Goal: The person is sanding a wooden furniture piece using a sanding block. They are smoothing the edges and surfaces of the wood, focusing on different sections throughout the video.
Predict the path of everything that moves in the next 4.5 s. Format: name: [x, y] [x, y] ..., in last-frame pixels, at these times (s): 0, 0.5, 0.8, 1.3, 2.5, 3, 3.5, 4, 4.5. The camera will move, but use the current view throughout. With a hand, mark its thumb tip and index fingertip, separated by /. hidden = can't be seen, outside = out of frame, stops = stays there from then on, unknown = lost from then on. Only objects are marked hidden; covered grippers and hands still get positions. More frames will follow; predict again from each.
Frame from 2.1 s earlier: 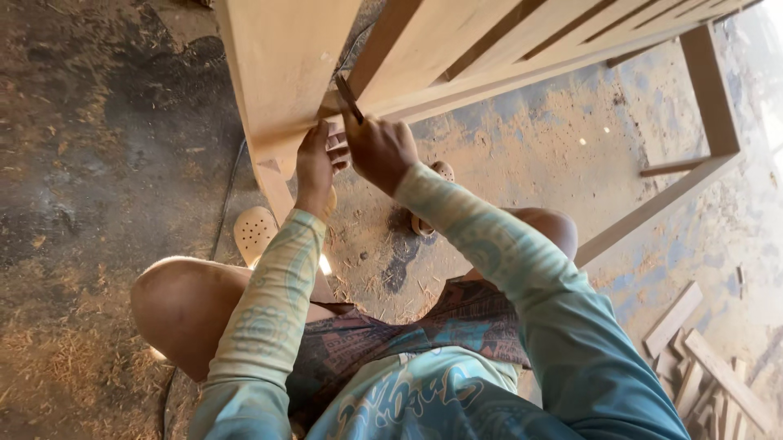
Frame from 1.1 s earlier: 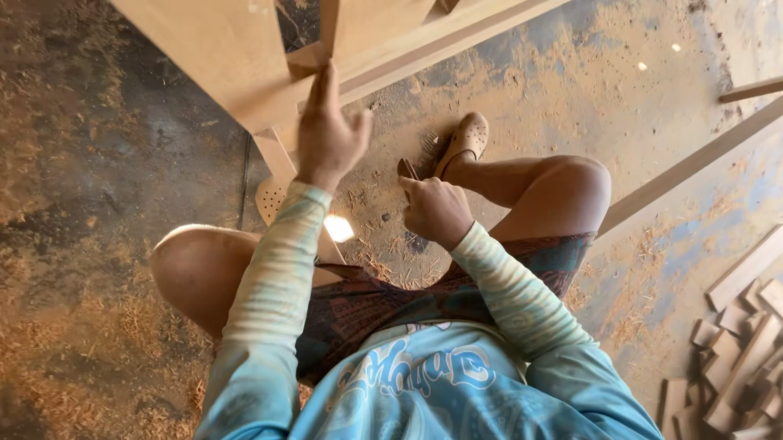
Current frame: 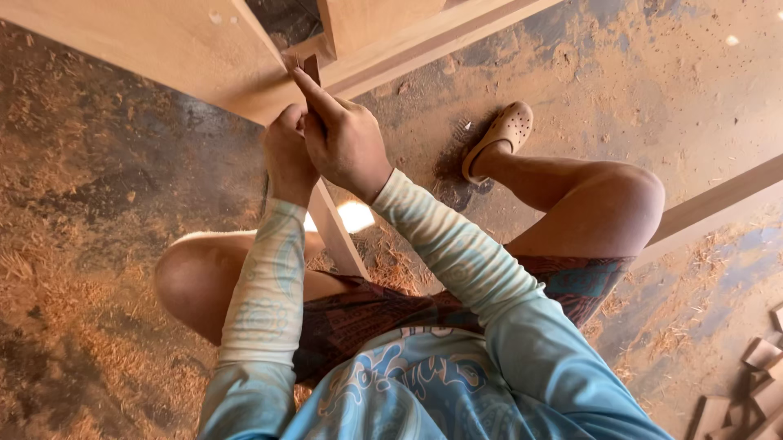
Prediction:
flat dark brown sanding block: [311, 76] [303, 70] [305, 40] [311, 67] [316, 79] [308, 44] [541, 93] [664, 10] outside
left hand: [321, 117]/[313, 122] [307, 98]/[299, 79] [314, 103]/[303, 84] [302, 93]/[295, 85] [305, 97]/[306, 92] [309, 98]/[305, 87] [484, 80]/[478, 17] [590, 43]/[555, 10] outside
right hand: [314, 116]/[306, 65] [322, 116]/[317, 71] [319, 102]/[316, 52] [309, 92]/[310, 44] [327, 88]/[315, 51] [317, 94]/[318, 54] [549, 107]/[546, 76] [665, 39]/[666, 1] outside

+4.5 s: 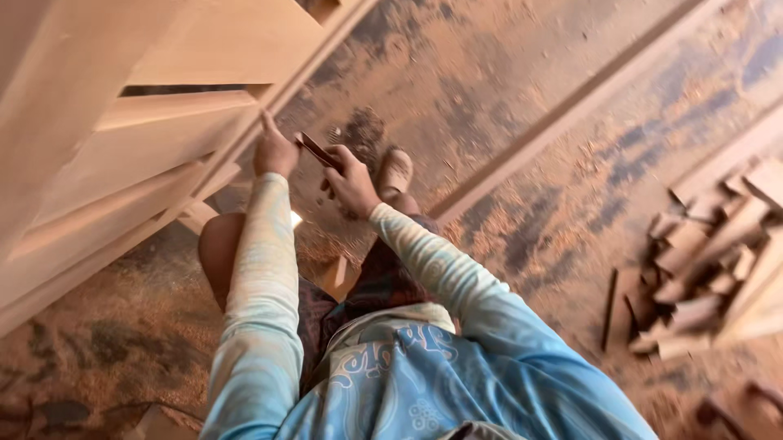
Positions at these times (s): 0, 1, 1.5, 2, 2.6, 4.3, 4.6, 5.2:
flat dark brown sanding block: [319, 153] [288, 92] [305, 99] [301, 110] [304, 92] hidden hidden [242, 99]
left hand: [291, 137]/[255, 113] [286, 87]/[256, 87] [282, 94]/[239, 91] [280, 102]/[244, 91] [287, 95]/[246, 74] unknown
right hand: [326, 171]/[322, 153] [306, 99]/[293, 84] [323, 108]/[313, 99] [317, 123]/[306, 105] [320, 99]/[316, 83] unknown

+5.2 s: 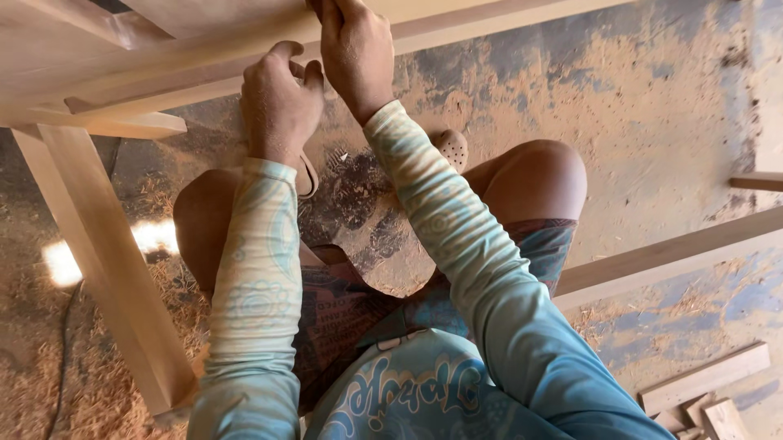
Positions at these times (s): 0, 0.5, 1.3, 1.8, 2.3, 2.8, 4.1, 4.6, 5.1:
flat dark brown sanding block: [317, 6] outside outside outside outside outside hidden [336, 14] hidden
left hand: [316, 65]/[302, 49] [299, 31]/[288, 31] [298, 16]/[290, 30] [301, 19]/[288, 28] [302, 22]/[291, 44] [308, 28]/[298, 29] [303, 29]/[298, 22] [298, 33]/[296, 31] [301, 18]/[300, 22]
right hand: [338, 29]/outside [326, 5]/outside outside [337, 1]/outside outside outside unknown

